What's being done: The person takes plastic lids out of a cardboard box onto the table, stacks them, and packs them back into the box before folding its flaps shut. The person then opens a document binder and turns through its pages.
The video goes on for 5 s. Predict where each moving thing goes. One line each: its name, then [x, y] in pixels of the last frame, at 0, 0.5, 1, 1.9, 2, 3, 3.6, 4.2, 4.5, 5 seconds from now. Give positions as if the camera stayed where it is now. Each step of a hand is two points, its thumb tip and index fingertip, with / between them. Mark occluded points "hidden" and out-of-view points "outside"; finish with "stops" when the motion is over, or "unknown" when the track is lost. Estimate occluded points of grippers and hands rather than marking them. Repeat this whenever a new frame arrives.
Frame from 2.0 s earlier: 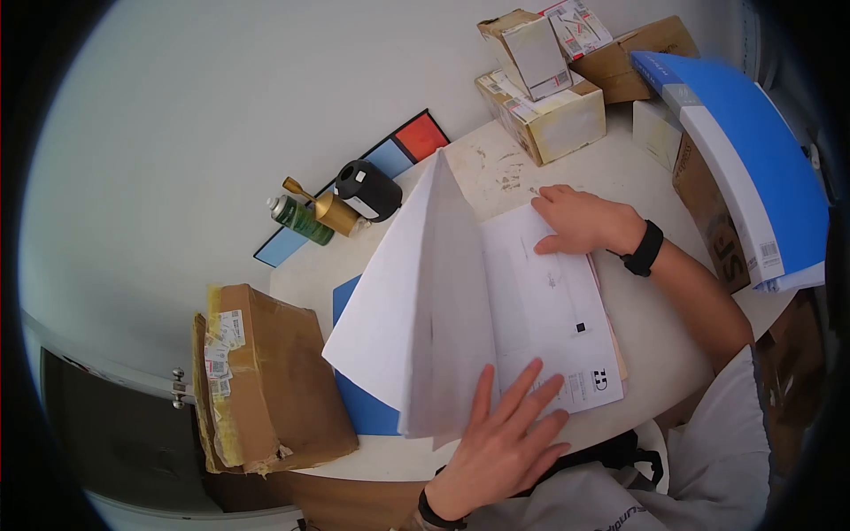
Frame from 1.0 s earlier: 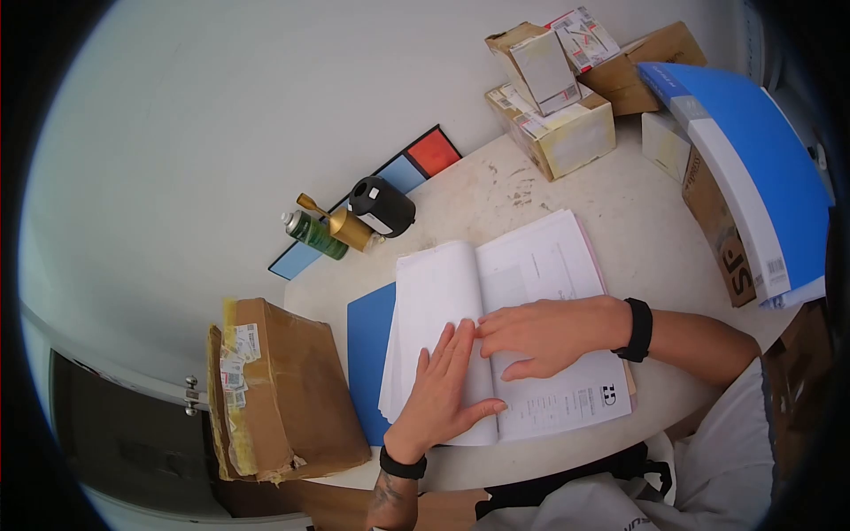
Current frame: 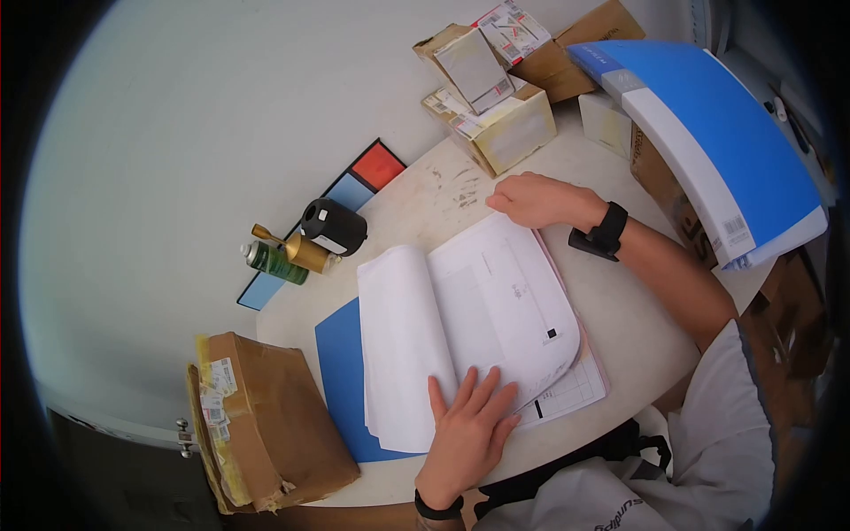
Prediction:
blue document binder with paper pages: [449, 335] [448, 334] [448, 337] [450, 335] [445, 337] [447, 335] [461, 332] [461, 340] [469, 331] [472, 332]
left hand: [521, 419]/[508, 386] [435, 394]/[430, 393] [495, 429]/[470, 386] [542, 432]/[524, 386] [520, 430]/[493, 384] [406, 444]/[404, 460] [509, 412]/[507, 394] [529, 436]/[508, 384] [510, 420]/[500, 378] [364, 442]/[311, 433]
right hand: [493, 200]/[514, 209] [492, 183]/[511, 199] [505, 218]/[512, 215] [476, 374]/[474, 352] [481, 270]/[484, 247] [494, 199]/[503, 210] [498, 208]/[502, 214] [497, 203]/[493, 197] [498, 199]/[495, 198] [499, 191]/[495, 195]

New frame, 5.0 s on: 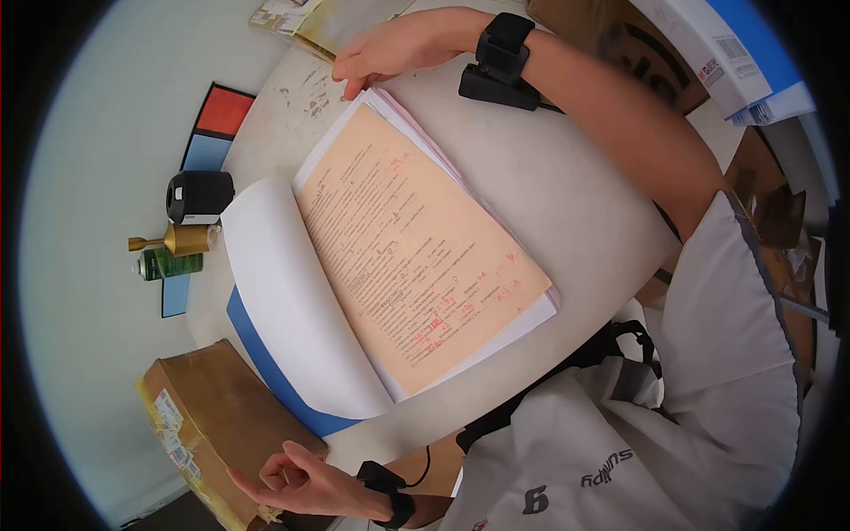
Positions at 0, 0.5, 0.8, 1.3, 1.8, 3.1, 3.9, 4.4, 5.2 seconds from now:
blue document binder with paper pages: [348, 272] [348, 276] [346, 272] [329, 286] [324, 290] stops
left hand: [291, 441]/[240, 452] [466, 376]/[432, 318] [454, 377]/[427, 329] [301, 415]/[313, 428] [453, 374]/[409, 334] [432, 362]/[414, 338] [450, 396]/[413, 401] [425, 356]/[407, 340] [463, 368]/[423, 326]
right hand: [335, 76]/[342, 85] [337, 87]/[348, 95] [340, 90]/[350, 96] [339, 77]/[345, 83] [335, 92]/[344, 98] [338, 87]/[346, 98] [335, 88]/[344, 97] [327, 79]/[344, 91] [322, 89]/[346, 95]

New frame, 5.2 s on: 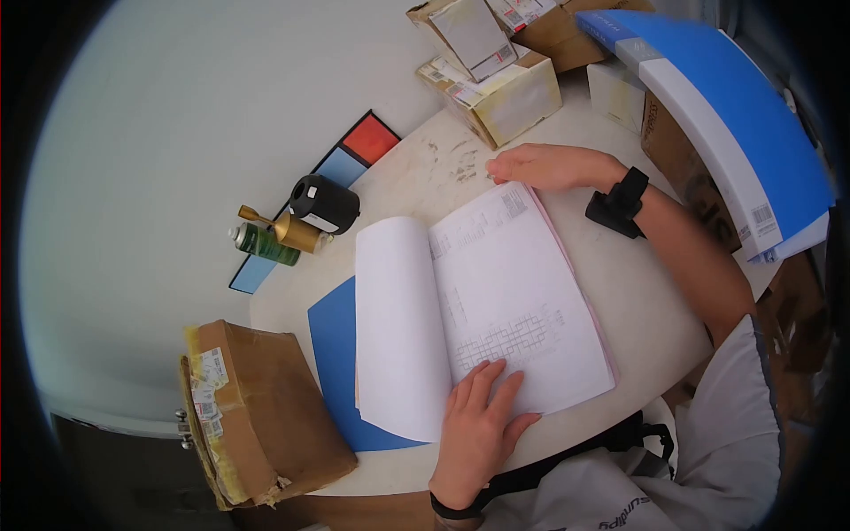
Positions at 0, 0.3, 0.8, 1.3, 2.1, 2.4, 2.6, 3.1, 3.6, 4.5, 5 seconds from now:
left hand: [533, 414]/[519, 374] [523, 398]/[514, 377] [488, 421]/[458, 381] [520, 409]/[515, 380] [546, 417]/[524, 365] [523, 398]/[518, 378] [517, 395]/[505, 383] [471, 389]/[463, 408] [421, 418]/[402, 409] [412, 410]/[414, 424] [532, 416]/[513, 381]

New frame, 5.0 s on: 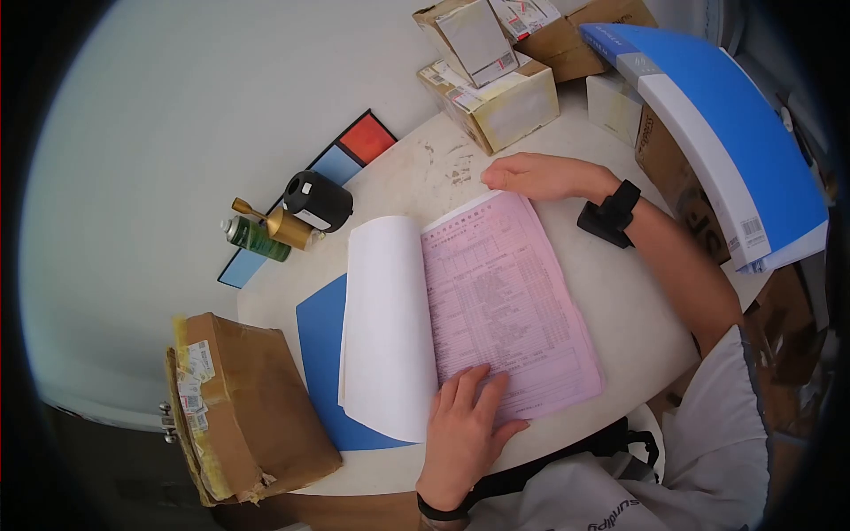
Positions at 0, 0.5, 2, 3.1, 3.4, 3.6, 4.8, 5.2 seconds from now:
left hand: [519, 418]/[502, 382] [397, 405]/[394, 404] [347, 417]/[355, 432] [524, 421]/[513, 378] [518, 404]/[509, 384] [415, 398]/[420, 405] [363, 423]/[367, 440] [524, 420]/[509, 372]

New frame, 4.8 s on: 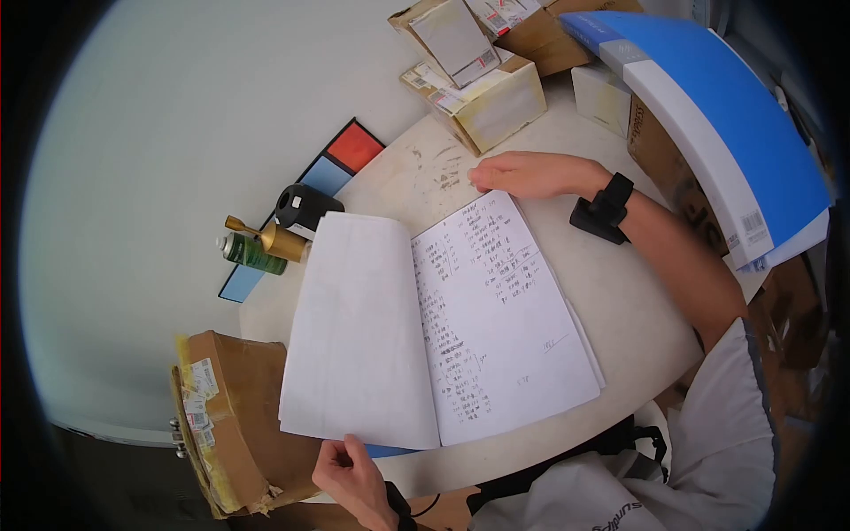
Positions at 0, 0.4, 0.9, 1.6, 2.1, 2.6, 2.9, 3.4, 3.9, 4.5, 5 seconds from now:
left hand: [363, 434]/[367, 451] [522, 426]/[504, 381] [463, 400]/[454, 397] [523, 425]/[508, 379] [335, 435]/[326, 430] [528, 420]/[511, 376] [505, 396]/[497, 397] [469, 392]/[456, 414] [337, 439]/[355, 466] [509, 410]/[502, 381] [374, 420]/[376, 435]

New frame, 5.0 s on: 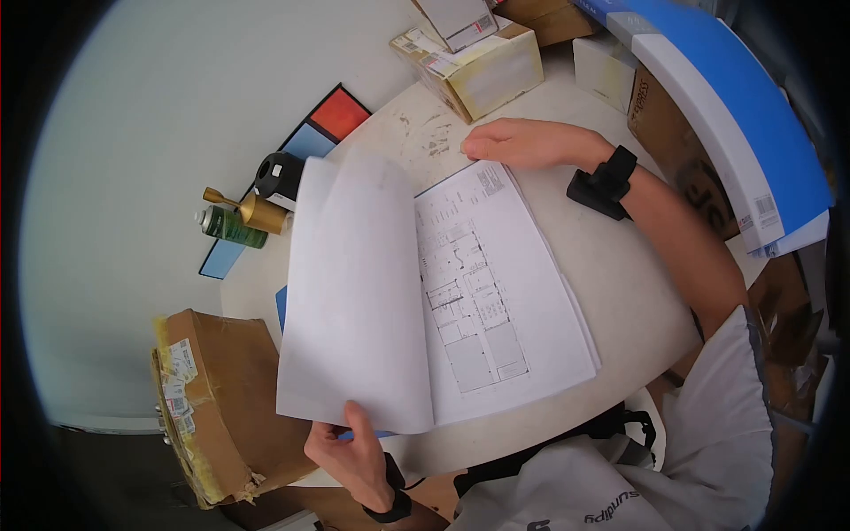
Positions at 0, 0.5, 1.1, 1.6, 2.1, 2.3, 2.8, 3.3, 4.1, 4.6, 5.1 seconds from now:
blue document binder with paper pages: [425, 300] [420, 302] [420, 303] [419, 304] [427, 304] [418, 308] [403, 311] [358, 345] [385, 322] [420, 293] [351, 340]
left hand: [356, 402]/[358, 419] [525, 400]/[505, 353] [335, 400]/[320, 390] [525, 402]/[511, 354] [401, 389]/[392, 383] [312, 417]/[298, 409] [437, 426]/[373, 367] [386, 430]/[346, 396] [406, 436]/[356, 388] unknown
right hand: [466, 150]/[474, 160] [467, 152]/[473, 158] [469, 149]/[478, 158] [466, 153]/[472, 154] [470, 151]/[474, 157] [476, 152]/[475, 156] [477, 210]/[471, 177] [510, 291]/[455, 285] [469, 215]/[460, 161] [467, 205]/[460, 158] [439, 295]/[430, 289]

